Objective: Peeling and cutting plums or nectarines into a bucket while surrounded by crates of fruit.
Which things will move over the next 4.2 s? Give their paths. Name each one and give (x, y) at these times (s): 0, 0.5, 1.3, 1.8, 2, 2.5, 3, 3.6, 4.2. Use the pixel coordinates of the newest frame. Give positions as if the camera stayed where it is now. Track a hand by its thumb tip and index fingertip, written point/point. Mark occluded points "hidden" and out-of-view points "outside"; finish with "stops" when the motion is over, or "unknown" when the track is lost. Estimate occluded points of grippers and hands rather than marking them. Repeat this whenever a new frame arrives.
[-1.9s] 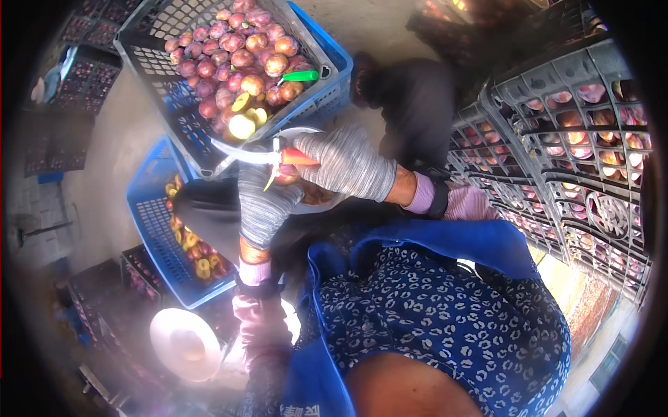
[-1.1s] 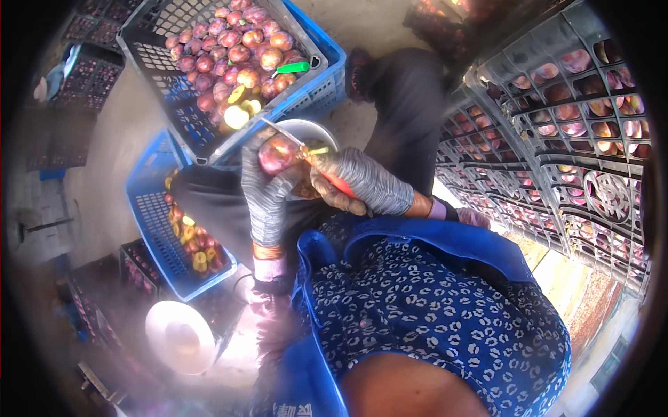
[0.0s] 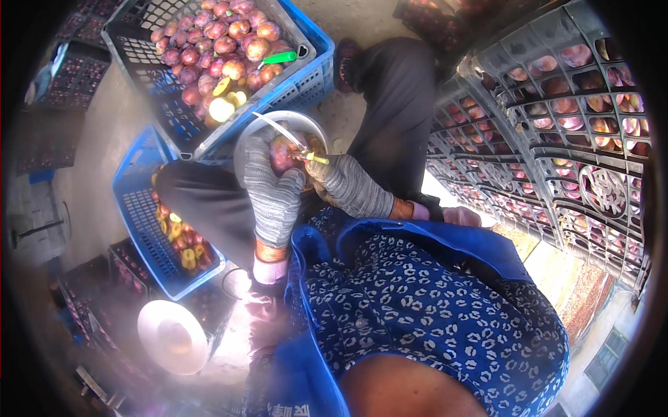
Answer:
red-handled paring knife: (306, 151) (288, 145) (299, 157) (302, 154) (307, 155) (311, 147) (315, 160) (314, 158) (324, 152)
red-purple plum: (285, 154) (275, 144) (271, 136) (276, 130) (285, 129) (279, 141) (279, 142) (281, 134) (295, 131)
left hand: (293, 172)/(282, 130) (260, 151)/(265, 118) (257, 142)/(254, 118) (247, 141)/(263, 111) (254, 132)/(289, 115) (281, 138)/(282, 124) (284, 141)/(283, 121) (270, 141)/(292, 118) (276, 131)/(299, 103)
right hand: (309, 176)/(300, 167) (298, 158)/(303, 179) (305, 167)/(294, 178) (303, 168)/(294, 172) (301, 172)/(301, 174) (315, 160)/(310, 183) (317, 171)/(311, 180) (309, 176)/(305, 178) (322, 171)/(327, 182)

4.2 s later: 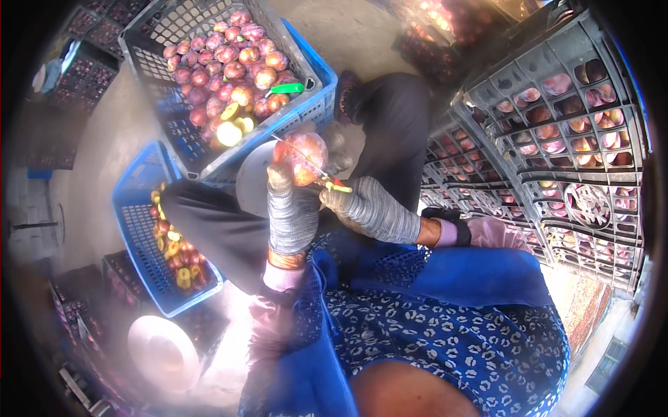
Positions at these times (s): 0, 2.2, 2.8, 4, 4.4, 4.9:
red-handled paring knife: (328, 179) (323, 180) (329, 178) (317, 192) (322, 179) (317, 178)
red-purple plum: (303, 158) (294, 173) stops
left hand: (288, 157)/(307, 133) (312, 191)/(305, 145) (308, 182)/(304, 143) (282, 172)/(293, 150) (290, 168)/(297, 149) (293, 168)/(298, 145)
right hand: (326, 196)/(329, 208) (325, 197)/(321, 203) (340, 201)/(332, 197) (321, 214)/(317, 211) (329, 204)/(328, 205) (328, 197)/(336, 204)

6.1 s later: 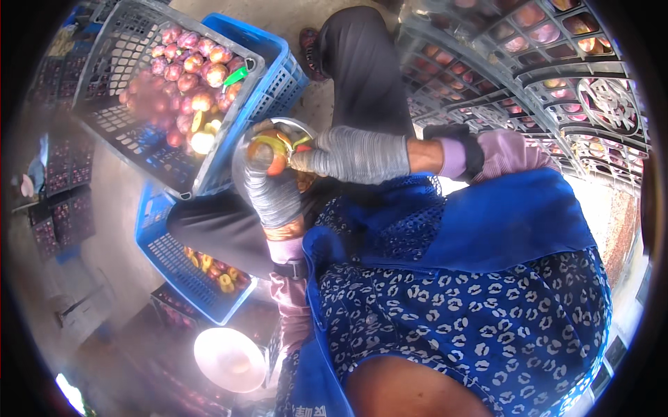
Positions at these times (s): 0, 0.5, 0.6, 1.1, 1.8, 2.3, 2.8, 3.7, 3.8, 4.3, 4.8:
red-handled paring knife: (290, 147) (289, 147) (287, 152) (290, 141) (297, 157) (293, 162) (288, 152) (247, 126) (247, 134) (229, 159) (210, 124)
red-purple plum: (268, 153) (270, 146) (268, 148) (277, 141) (281, 147) (278, 147) (271, 143) (256, 149) (261, 151) (243, 169) (216, 154)
left hand: (259, 150)/(265, 121) (255, 146)/(270, 124) (254, 147)/(271, 122) (253, 141)/(274, 119) (253, 140)/(275, 122) (249, 136)/(271, 126) (243, 137)/(263, 124) (239, 158)/(246, 137) (243, 155)/(246, 138) (232, 162)/(228, 147) (197, 159)/(210, 149)
right hand: (298, 166)/(311, 172) (293, 159)/(305, 168) (295, 166)/(300, 169) (292, 157)/(304, 167) (297, 171)/(302, 171) (293, 170)/(295, 167) (301, 175)/(295, 169) (259, 172)/(263, 138) (262, 175)/(262, 133) (244, 191)/(234, 146) (206, 174)/(212, 144)

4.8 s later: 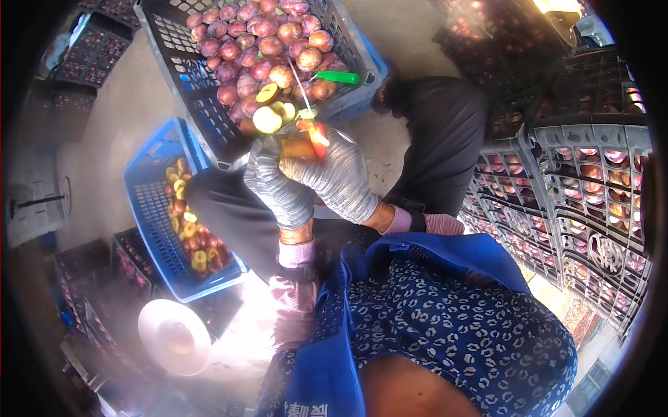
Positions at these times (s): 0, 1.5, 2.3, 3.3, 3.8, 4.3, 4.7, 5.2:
red-handled paring knife: (309, 115) (303, 128) (319, 101) (289, 99) (281, 118) (271, 99) (282, 106) (280, 122)
red-purple plum: (297, 148) (301, 160) (294, 142) (286, 139) (280, 159) (273, 138) (270, 153) (271, 169)
left hand: (273, 142)/(288, 138) (268, 144)/(285, 130) (278, 146)/(288, 128) (266, 132)/(274, 118) (268, 143)/(268, 132) (244, 131)/(255, 117) (255, 134)/(260, 129) (244, 143)/(257, 143)
right hand: (281, 165)/(297, 136) (286, 182)/(309, 130) (308, 142)/(312, 127) (278, 152)/(287, 120) (275, 162)/(283, 129) (265, 152)/(278, 127) (268, 147)/(267, 144) (259, 164)/(255, 154)

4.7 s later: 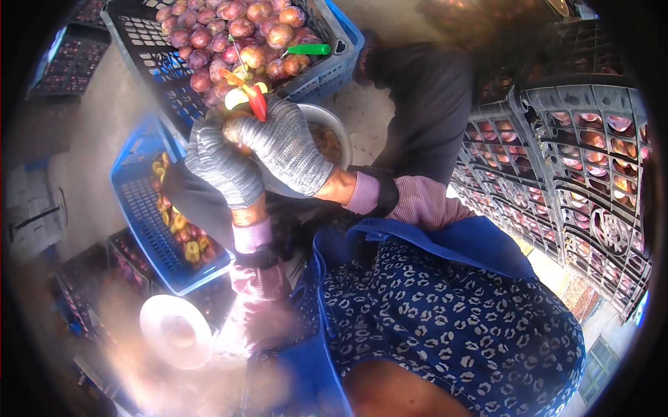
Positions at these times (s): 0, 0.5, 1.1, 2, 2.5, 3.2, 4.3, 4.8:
red-handled paring knife: (247, 83) (245, 100) (235, 81) (249, 101) (239, 69) (264, 138) (271, 134) (268, 131)
red-purple plum: (240, 133) (240, 149) (232, 123) (243, 149) (236, 119) (225, 120) (245, 116) (244, 107)
left hand: (223, 115)/(229, 110) (211, 127)/(226, 125) (205, 114)/(220, 104) (213, 128)/(221, 122) (206, 120)/(226, 100) (184, 129)/(222, 96) (202, 120)/(230, 96) (203, 111)/(234, 87)
right hand: (235, 128)/(235, 124) (226, 145)/(224, 136) (227, 132)/(230, 104) (238, 132)/(232, 131) (247, 93)/(242, 91) (281, 165)/(272, 151) (278, 156)/(279, 145) (276, 153)/(275, 148)

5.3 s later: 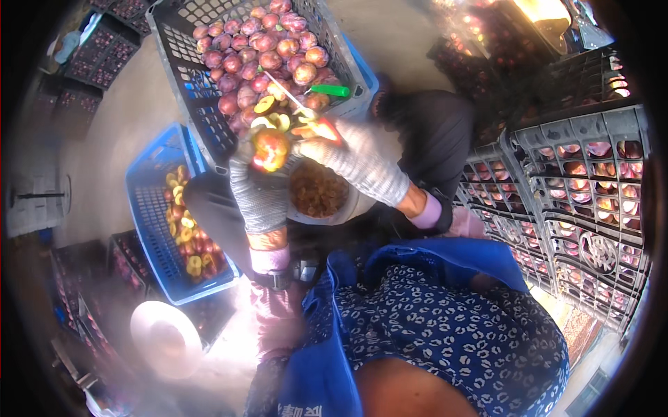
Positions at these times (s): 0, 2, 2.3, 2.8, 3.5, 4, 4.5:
red-handled paring knife: (307, 114) (254, 109) (268, 100) (270, 108) (240, 117) (260, 97) (266, 102)
red-purple plum: (269, 150) (255, 139) (257, 134) (256, 147) (252, 140) (251, 137) (258, 145)
left hand: (247, 145)/(261, 129) (227, 132)/(242, 122) (236, 128)/(247, 121) (249, 137)/(243, 126) (228, 126)/(243, 116) (240, 132)/(235, 114) (233, 124)/(242, 114)
right hand: (305, 156)/(309, 138) (247, 153)/(258, 124) (250, 138)/(254, 121) (252, 130)/(252, 138) (245, 165)/(262, 116) (237, 136)/(251, 127) (251, 128)/(248, 128)

